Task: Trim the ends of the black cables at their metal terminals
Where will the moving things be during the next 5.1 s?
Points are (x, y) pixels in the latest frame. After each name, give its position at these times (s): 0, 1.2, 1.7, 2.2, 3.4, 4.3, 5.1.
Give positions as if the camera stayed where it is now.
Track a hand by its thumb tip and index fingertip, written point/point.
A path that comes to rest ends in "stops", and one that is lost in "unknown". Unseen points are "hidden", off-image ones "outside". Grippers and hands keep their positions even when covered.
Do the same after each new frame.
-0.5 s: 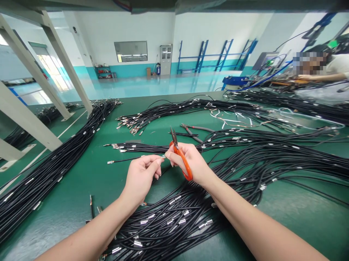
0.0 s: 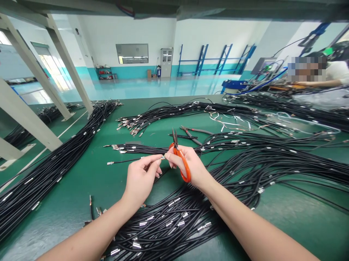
orange-handled scissors: (179, 157) (168, 170) (167, 169) (175, 159) (178, 158) (177, 159) (170, 162)
black cable with metal terminal: (164, 157) (145, 187) stops
black cable with metal terminal: (124, 162) (124, 162) (133, 157) (159, 156) (165, 159) (164, 160) (136, 164)
left hand: (161, 160)/(164, 157) (130, 180)/(138, 184) (116, 159)/(119, 162) (154, 150)/(149, 161) (162, 161)/(162, 168) (163, 163)/(161, 172) (128, 153)/(135, 149)
right hand: (165, 155)/(170, 159) (161, 171)/(165, 173) (163, 172)/(164, 172) (165, 155)/(164, 158) (167, 156)/(173, 163) (164, 155)/(169, 161) (168, 161)/(166, 163)

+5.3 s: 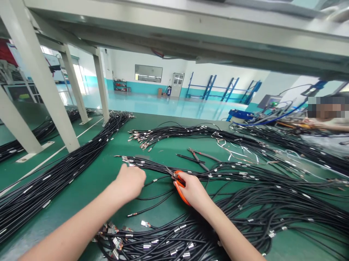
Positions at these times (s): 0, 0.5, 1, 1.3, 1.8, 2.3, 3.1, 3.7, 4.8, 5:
orange-handled scissors: (178, 183) (184, 175) (174, 169) (172, 168) (160, 172) (184, 172) (193, 181) (189, 181) (190, 177) (183, 175)
black cable with metal terminal: hidden hidden hidden hidden hidden (156, 149) (183, 177) (180, 177) (166, 191) (157, 176)
left hand: (141, 183)/(142, 189) (162, 202)/(165, 204) (164, 229)/(171, 225) (167, 227)/(171, 224) (171, 225)/(174, 222) (154, 153)/(155, 148) (178, 183)/(177, 189) (171, 178)/(172, 179) (164, 170)/(164, 162) (147, 162)/(154, 155)
right hand: (176, 181)/(174, 182) (181, 175)/(181, 175) (176, 171)/(172, 169) (170, 169)/(170, 169) (163, 171)/(159, 174) (173, 163)/(176, 167) (179, 173)/(179, 179) (176, 176)/(178, 181) (178, 170)/(178, 174) (179, 172)/(179, 174)

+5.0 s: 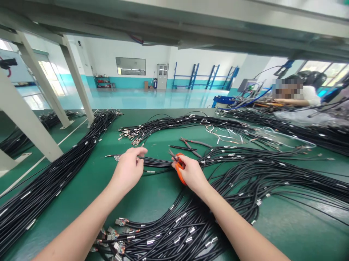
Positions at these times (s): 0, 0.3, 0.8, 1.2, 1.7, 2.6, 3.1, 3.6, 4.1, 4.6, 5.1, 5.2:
orange-handled scissors: (178, 165) (172, 169) (166, 172) (163, 174) (163, 173) (171, 170) (176, 173) (187, 168) (186, 169) (186, 171) stops
black cable with metal terminal: (151, 172) (148, 177) (123, 170) (123, 170) (123, 170) (123, 170) hidden hidden hidden hidden hidden hidden
black cable with metal terminal: hidden hidden hidden hidden hidden (166, 174) (156, 162) (168, 169) (166, 169) (167, 171) stops
left hand: (140, 159)/(147, 150) (142, 180)/(142, 182) (176, 213)/(173, 208) (175, 218)/(173, 208) (167, 218)/(170, 213) (160, 189)/(163, 196) (139, 147)/(143, 149) (171, 173)/(168, 189) (167, 173)/(167, 175) (169, 172)/(167, 183) (172, 173)/(172, 174) (173, 174)/(171, 173)
right hand: (174, 163)/(174, 165) (174, 168)/(172, 170) (167, 170)/(163, 173) (165, 171)/(162, 174) (165, 172)/(161, 175) (163, 166)/(163, 166) (165, 166)/(167, 166) (172, 162)/(171, 166) (171, 163)/(170, 163) (171, 164)/(178, 171) stops

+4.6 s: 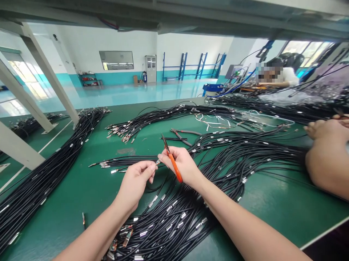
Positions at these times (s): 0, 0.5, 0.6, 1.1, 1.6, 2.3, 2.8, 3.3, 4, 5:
orange-handled scissors: (172, 160) (171, 161) (171, 162) (171, 162) (170, 163) (172, 157) (153, 170) (169, 159) (170, 163) (173, 160)
black cable with metal terminal: (157, 163) (158, 163) (159, 163) (157, 163) (156, 165) (160, 164) (132, 173) hidden hidden hidden
black cable with metal terminal: hidden hidden hidden hidden hidden hidden hidden (144, 152) (160, 169) (160, 164)
left hand: (156, 163)/(155, 175) (159, 165)/(160, 165) (160, 166)/(159, 164) (156, 165)/(157, 169) (156, 165)/(157, 170) (157, 171)/(161, 170) (162, 234)/(162, 222) (156, 182)/(151, 191) (163, 168)/(161, 185) (161, 167)/(162, 169)
right hand: (158, 156)/(165, 162) (160, 156)/(167, 163) (160, 155)/(167, 163) (159, 157)/(164, 164) (158, 158)/(164, 165) (159, 153)/(161, 157) (156, 170)/(153, 173) (156, 159)/(159, 161) (154, 159)/(157, 163) (160, 158)/(168, 163)

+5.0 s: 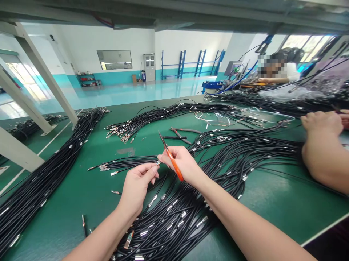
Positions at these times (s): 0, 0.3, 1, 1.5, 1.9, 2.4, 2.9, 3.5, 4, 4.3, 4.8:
orange-handled scissors: (172, 159) (171, 160) (170, 159) (170, 159) (169, 159) (172, 155) (159, 162) (162, 158) (165, 154) (168, 147) (148, 155)
black cable with metal terminal: (159, 163) (157, 163) (155, 164) (156, 164) (154, 163) (160, 163) (128, 177) hidden hidden hidden hidden
bundle of black cables with white labels: (194, 194) (194, 194) (194, 194) (194, 194) (194, 194) (194, 194) (194, 194) (194, 194) (201, 190) (202, 193) (192, 192)
left hand: (160, 166)/(161, 169) (158, 166)/(159, 170) (155, 165)/(154, 158) (155, 166)/(156, 163) (154, 166)/(155, 162) (153, 173)/(159, 162) (154, 193)/(150, 181) (170, 199)/(164, 196) (180, 230)/(167, 194) (170, 211)/(163, 191) (173, 209)/(161, 183)
right hand: (159, 157)/(167, 163) (158, 159)/(166, 164) (159, 160)/(165, 165) (156, 160)/(164, 164) (155, 158)/(165, 165) (158, 153)/(162, 157) (160, 162)/(158, 164) (162, 156)/(160, 158) (162, 153)/(161, 155) (161, 151)/(161, 149) (150, 155)/(147, 154)

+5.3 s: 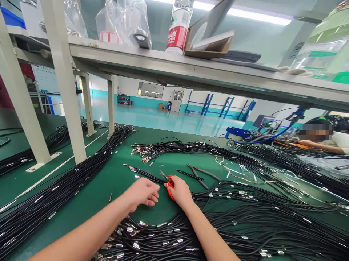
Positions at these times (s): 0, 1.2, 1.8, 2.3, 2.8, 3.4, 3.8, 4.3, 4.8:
orange-handled scissors: (170, 185) (177, 185) (188, 190) stops
black cable with metal terminal: hidden (159, 171) (174, 182) (171, 185) (175, 185) stops
right hand: (168, 183)/(168, 185) (171, 177)/(173, 183) (177, 177)/(177, 182) (177, 180)/(175, 182) (179, 179)/(180, 186) (177, 180)/(180, 188) stops

